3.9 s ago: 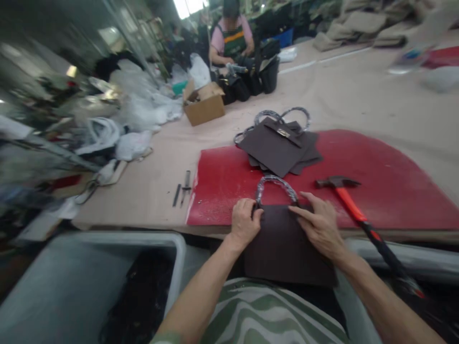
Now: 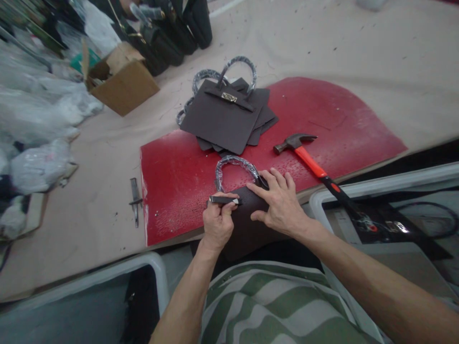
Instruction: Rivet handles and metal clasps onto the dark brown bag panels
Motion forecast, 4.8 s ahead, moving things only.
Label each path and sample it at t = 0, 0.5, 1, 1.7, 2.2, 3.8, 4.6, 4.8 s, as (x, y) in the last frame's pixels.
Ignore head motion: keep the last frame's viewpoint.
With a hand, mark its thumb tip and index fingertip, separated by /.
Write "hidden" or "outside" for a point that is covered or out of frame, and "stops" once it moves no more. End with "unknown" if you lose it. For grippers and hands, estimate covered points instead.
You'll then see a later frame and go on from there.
dark brown bag panel with wrapped handle: (247, 222) (247, 220) (247, 220) (249, 223) (257, 228) (258, 230) (259, 229) (255, 227)
claw hammer with orange and black handle: (323, 178) (323, 178) (323, 178) (323, 178) (323, 178) hidden (312, 176) (312, 176)
flat dark metal chisel: (224, 201) (224, 202) (226, 198) (230, 202) (235, 196) (240, 192) (235, 197) (234, 199)
left hand: (231, 200)/(233, 197) (232, 202)/(235, 198) (231, 200)/(235, 197) (236, 202)/(240, 198) stops
right hand: (252, 212)/(248, 184) (252, 212)/(249, 184) (253, 213)/(248, 184) (252, 212)/(249, 184) (282, 182)/(280, 165) unknown

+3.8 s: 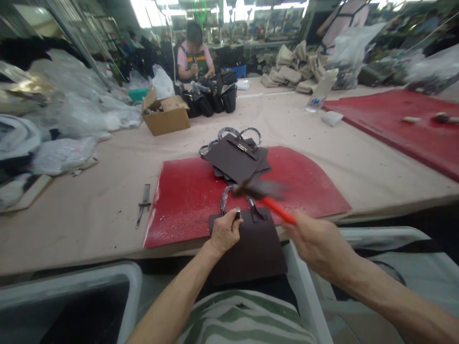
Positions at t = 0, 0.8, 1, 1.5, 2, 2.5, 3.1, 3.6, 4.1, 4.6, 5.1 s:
dark brown bag panel with wrapped handle: (248, 246) (248, 247) (245, 246) (241, 238) (241, 238) (241, 236) (241, 236) (242, 234) (242, 237) (243, 244) (251, 242)
flat dark metal chisel: (238, 213) (235, 215) (235, 216) (226, 219) (229, 221) (229, 224) (227, 226) (232, 220) (231, 217) (238, 215) (242, 215)
left hand: (238, 219)/(241, 217) (238, 219)/(240, 217) (238, 220)/(241, 217) (233, 220)/(235, 218) (235, 221)/(236, 217) (234, 223)/(236, 218) (233, 226)/(233, 220) (236, 220)/(239, 217) (237, 218)/(239, 216) (241, 218)/(245, 216) (243, 218)/(246, 216)

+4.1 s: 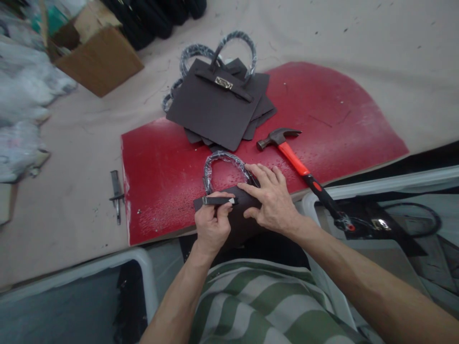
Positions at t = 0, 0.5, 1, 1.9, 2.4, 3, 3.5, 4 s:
dark brown bag panel with wrapped handle: (239, 219) (241, 226) (249, 230) (243, 230) (246, 231) (250, 233) (241, 227) (237, 222)
claw hammer with orange and black handle: (307, 177) (307, 177) (309, 179) hidden (368, 181) (310, 174) stops
flat dark metal chisel: (218, 201) (228, 202) (230, 204) (228, 198) (232, 202) (238, 209) (98, 216) (58, 218)
left hand: (227, 201)/(230, 197) (232, 201)/(237, 197) (235, 201)/(239, 197) (235, 198)/(238, 193) unknown
right hand: (244, 209)/(239, 185) (245, 210)/(238, 186) (310, 184)/(310, 184) unknown

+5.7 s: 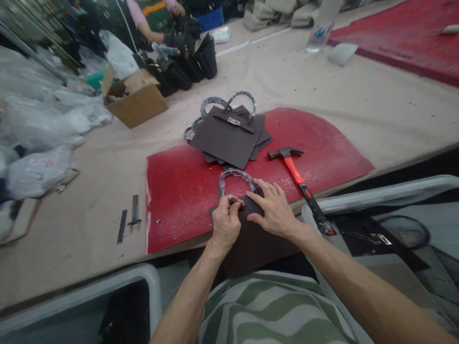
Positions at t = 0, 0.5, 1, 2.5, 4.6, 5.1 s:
dark brown bag panel with wrapped handle: (251, 235) (249, 236) (253, 237) (257, 237) (217, 237) outside
claw hammer with orange and black handle: (302, 186) (302, 186) (302, 186) (311, 219) hidden hidden
thin round metal punch: (235, 201) (235, 203) (241, 205) (246, 201) (189, 198) (189, 198)
left hand: (236, 201)/(239, 202) (238, 203)/(241, 203) (243, 207)/(246, 205) (244, 206)/(249, 204) (213, 251)/(206, 248) outside
right hand: (248, 215)/(247, 193) (248, 216)/(247, 193) (253, 212)/(249, 193) (299, 221)/(310, 231) unknown

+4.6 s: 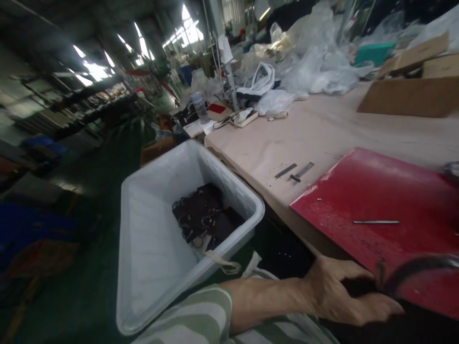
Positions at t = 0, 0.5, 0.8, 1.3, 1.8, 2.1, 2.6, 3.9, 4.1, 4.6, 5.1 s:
dark brown bag panel with wrapped handle: (416, 315) (211, 194) hidden hidden hidden hidden hidden hidden hidden hidden hidden
dark brown bag panel with handle and metal clasp: outside outside outside outside outside (448, 286) (410, 329) (408, 343) outside outside outside
left hand: (412, 321)/(375, 293) (199, 188)/(195, 188) unknown

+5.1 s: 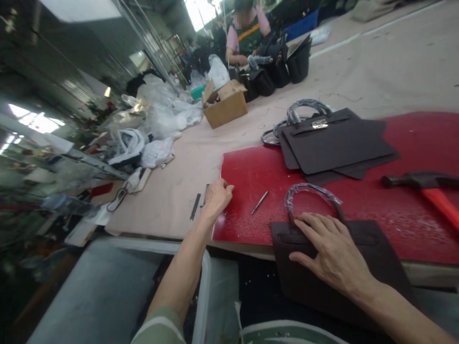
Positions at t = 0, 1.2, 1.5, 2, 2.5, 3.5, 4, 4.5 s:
dark brown bag panel with handle and metal clasp: (337, 268) (327, 265) (327, 263) (330, 263) (331, 263) (331, 264) (328, 261) (329, 273)
pronged metal punch with crossbar: (206, 196) (226, 207) (234, 212) (260, 220) stops
right hand: (291, 245)/(293, 222) (288, 253)/(293, 224) (289, 254)/(293, 224) (289, 255)/(293, 224) (289, 254)/(293, 224) (288, 251)/(292, 223) (289, 251)/(291, 225) (292, 238)/(290, 225)

